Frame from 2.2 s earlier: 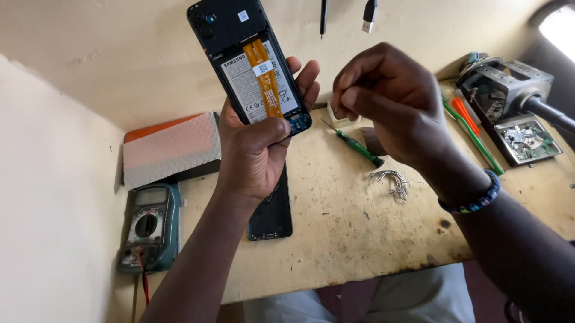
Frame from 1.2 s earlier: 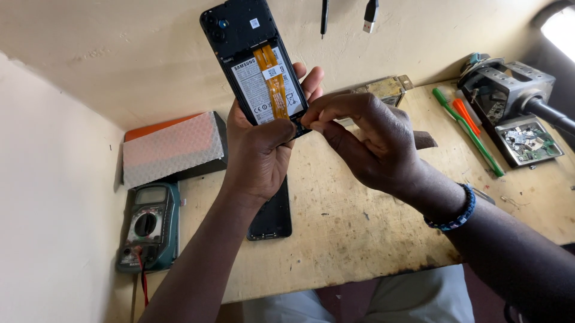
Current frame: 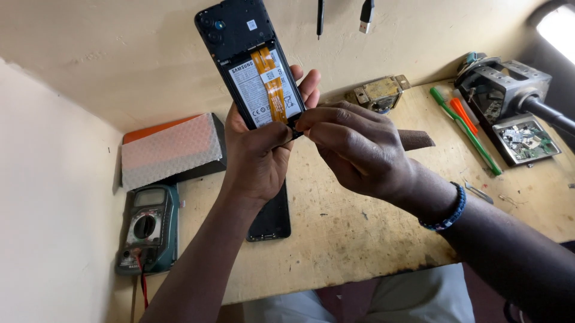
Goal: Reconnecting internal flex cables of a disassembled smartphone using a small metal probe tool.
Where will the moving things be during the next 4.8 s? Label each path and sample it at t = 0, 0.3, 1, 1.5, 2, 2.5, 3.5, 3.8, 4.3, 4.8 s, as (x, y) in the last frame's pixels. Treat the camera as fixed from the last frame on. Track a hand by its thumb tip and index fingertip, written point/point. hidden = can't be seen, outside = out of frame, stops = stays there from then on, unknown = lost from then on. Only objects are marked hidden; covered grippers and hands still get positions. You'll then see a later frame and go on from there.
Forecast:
thin metal probe: (305, 131) (309, 127) (316, 122) (314, 125) (310, 128) (308, 129) hidden hidden (364, 59) (347, 75)
left hand: (293, 133)/(286, 68) (290, 130)/(284, 66) (294, 133)/(285, 68) (298, 131)/(291, 70) (294, 132)/(289, 69) (297, 131)/(289, 72) (304, 135)/(290, 71) (302, 130)/(296, 74) (294, 129)/(282, 64) (290, 128)/(276, 62)
right hand: (316, 134)/(311, 135) (319, 126)/(320, 125) (324, 124)/(328, 112) (322, 124)/(326, 119) (322, 127)/(321, 127) (320, 129)/(318, 132) (321, 131)/(318, 137) (320, 131)/(317, 139) (357, 102)/(357, 88) (345, 108)/(325, 100)

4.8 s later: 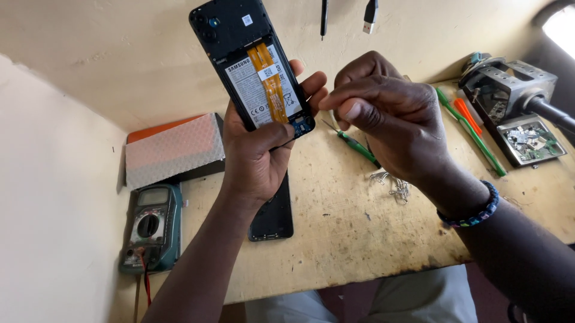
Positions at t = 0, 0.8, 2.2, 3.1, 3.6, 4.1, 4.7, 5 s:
opened Samsung smartphone: (252, 72) (237, 90) (324, 140) (316, 140) (316, 141) (315, 141) (317, 142) (321, 144)
thin metal probe: (350, 76) (329, 96) hidden (335, 96) stops
left hand: (293, 129)/(279, 63) (293, 105)/(279, 65) (319, 109)/(345, 95) (312, 105)/(330, 94) (311, 107)/(329, 95) (312, 107)/(328, 98) (309, 112)/(328, 98) (298, 119)/(330, 97)
right hand: (348, 109)/(328, 100) (322, 123)/(311, 109) (382, 52)/(345, 53) (339, 98)/(346, 89) (337, 100)/(346, 92) (336, 101)/(344, 93) (336, 100)/(344, 95) (343, 98)/(348, 92)

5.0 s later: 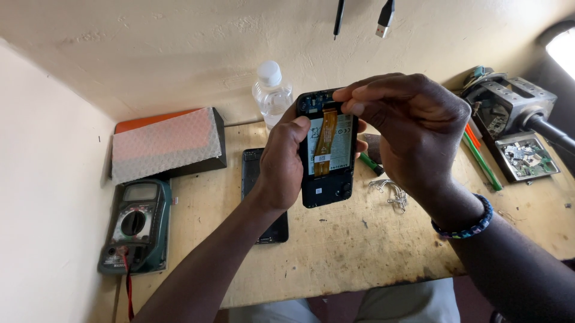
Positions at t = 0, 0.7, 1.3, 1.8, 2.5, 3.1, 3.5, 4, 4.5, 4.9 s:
thin metal probe: (345, 101) (353, 97) (381, 102) hidden hidden hidden hidden (336, 116) (356, 111) (374, 107)
left hand: (306, 121)/(339, 100) (311, 114)/(344, 97) (309, 111)/(341, 96) (303, 121)/(340, 102) (307, 128)/(346, 109) (310, 127)/(329, 134) (308, 127)/(314, 139) (326, 121)/(336, 100) (324, 119)/(335, 112) (321, 119)/(334, 107)
right hand: (356, 102)/(363, 97) (359, 97)/(368, 89) (397, 87)/(379, 78) (334, 108)/(336, 98) (341, 111)/(345, 108) (342, 111)/(343, 111) (338, 111)/(340, 109) (343, 112)/(339, 106) (343, 118)/(330, 108) (349, 118)/(329, 109)

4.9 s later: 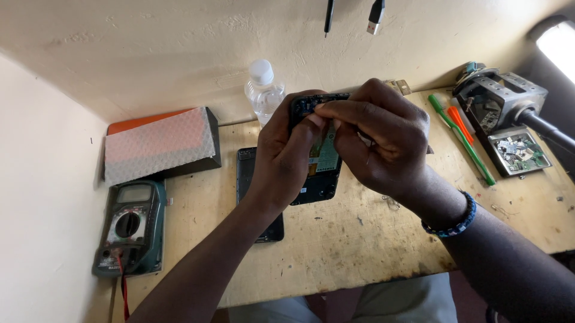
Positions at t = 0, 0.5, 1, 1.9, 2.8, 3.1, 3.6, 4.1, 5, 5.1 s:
thin metal probe: (366, 104) (390, 97) (344, 86) (349, 98) (346, 106) (347, 104) (346, 110) (332, 113) (325, 113) (324, 113)
left hand: (314, 117)/(327, 105) (313, 115)/(325, 105) (310, 113)/(323, 102) (306, 109)/(323, 100) (305, 110)/(319, 110) (308, 109)/(321, 108) (308, 110)/(322, 105) (307, 113)/(316, 123) (310, 113)/(325, 117) (310, 114)/(324, 117)
right hand: (341, 115)/(321, 106) (429, 61)/(373, 87) (350, 91)/(353, 96) (332, 102)/(326, 94) (330, 107)/(320, 100) (333, 104)/(322, 100) (332, 107)/(317, 102) (334, 111)/(324, 104) (331, 114)/(333, 111) (331, 113)/(333, 112)

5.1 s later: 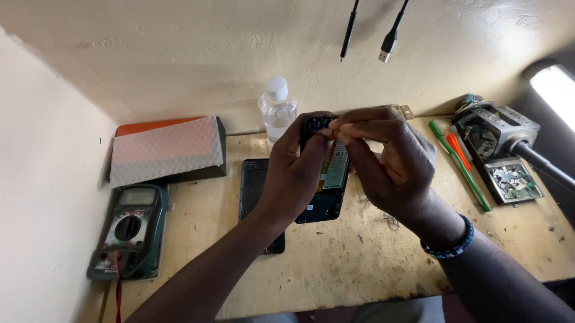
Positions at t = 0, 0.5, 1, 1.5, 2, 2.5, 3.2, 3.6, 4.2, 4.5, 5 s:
thin metal probe: (341, 132) (340, 131) (341, 130) (362, 126) (360, 128) (358, 129) (342, 131) (338, 131) hidden hidden hidden
right hand: (346, 133)/(350, 132) (343, 132)/(345, 134) (344, 128)/(345, 130) (353, 124)/(355, 124) (350, 127)/(351, 126) (347, 128)/(348, 129) (346, 132)/(348, 131) (343, 134)/(346, 135) (342, 136)/(342, 137) stops

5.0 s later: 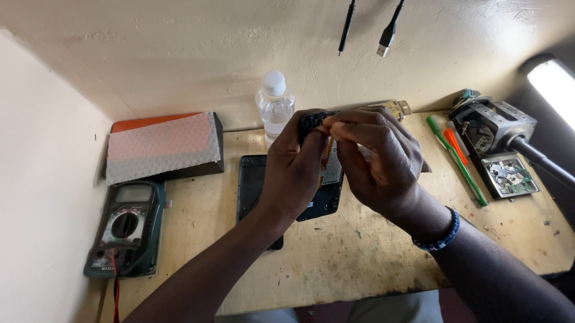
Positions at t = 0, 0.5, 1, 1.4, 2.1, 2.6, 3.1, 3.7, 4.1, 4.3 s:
opened Samsung smartphone: (323, 169) (326, 169) (327, 168) (328, 168) (307, 146) (320, 156) (319, 184) (299, 90) (212, 96) (216, 99)
thin metal probe: hidden hidden (370, 119) (378, 120) hidden hidden hidden (333, 189) stops
left hand: (320, 129)/(333, 132) (320, 130)/(336, 131) (324, 130)/(335, 135) (326, 124)/(344, 118) (302, 103)/(319, 110) (290, 100)/(350, 120) (308, 104)/(358, 120) (309, 141)/(285, 45) (198, 81)/(230, 40) (196, 78)/(241, 46)
right hand: (340, 130)/(338, 134) (338, 128)/(337, 130) (347, 120)/(361, 115) (361, 121)/(364, 117) (325, 146)/(335, 147) (330, 179)/(322, 176) (342, 129)/(317, 117) (361, 100)/(352, 98) (275, 173)/(267, 170) (268, 189)/(258, 180)

